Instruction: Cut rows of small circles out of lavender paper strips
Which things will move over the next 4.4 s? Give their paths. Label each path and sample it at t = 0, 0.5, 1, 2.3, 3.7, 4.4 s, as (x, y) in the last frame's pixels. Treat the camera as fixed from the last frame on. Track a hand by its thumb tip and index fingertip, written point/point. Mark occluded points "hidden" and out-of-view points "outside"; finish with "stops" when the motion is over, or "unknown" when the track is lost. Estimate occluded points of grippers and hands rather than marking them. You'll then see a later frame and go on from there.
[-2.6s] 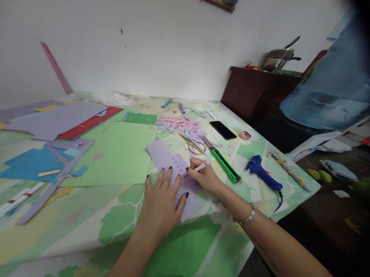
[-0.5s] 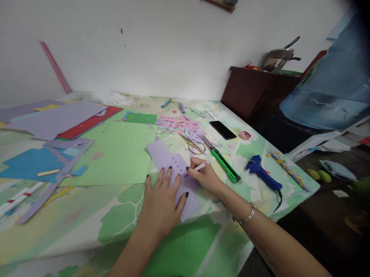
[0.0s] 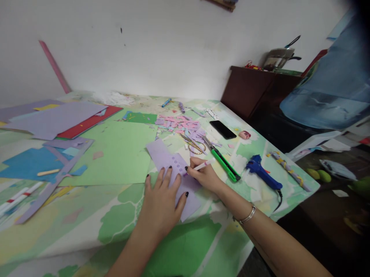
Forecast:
white and purple marker pen: (197, 168) (197, 167) (198, 168) (197, 168) (206, 169) (208, 173)
right hand: (188, 168)/(197, 172) (187, 167)/(197, 172) (189, 168)/(198, 172) (187, 168)/(197, 173) (193, 172)/(202, 175) (196, 174)/(206, 177)

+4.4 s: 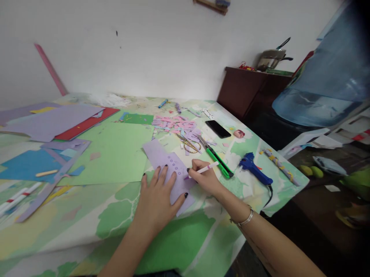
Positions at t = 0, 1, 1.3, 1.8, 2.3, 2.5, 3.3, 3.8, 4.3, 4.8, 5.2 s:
white and purple marker pen: (202, 170) (202, 170) (201, 171) (202, 170) (199, 169) (197, 174) (197, 164) (201, 169) stops
right hand: (190, 171)/(199, 174) (190, 172)/(200, 174) (190, 172)/(200, 175) (191, 172)/(201, 175) (187, 166)/(182, 167) (185, 170)/(178, 170) (185, 169)/(184, 170) (185, 171)/(195, 176) stops

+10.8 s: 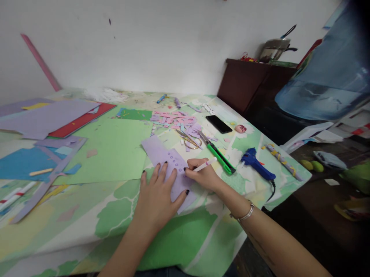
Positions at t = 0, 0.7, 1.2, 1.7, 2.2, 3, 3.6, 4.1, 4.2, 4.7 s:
white and purple marker pen: (200, 167) (198, 167) (199, 167) (199, 167) (200, 165) (209, 162) (211, 175) stops
right hand: (187, 171)/(196, 173) (187, 171)/(196, 173) (186, 170)/(196, 174) (186, 169)/(194, 174) (186, 168)/(196, 173) (194, 158)/(199, 163) (198, 174)/(207, 179) stops

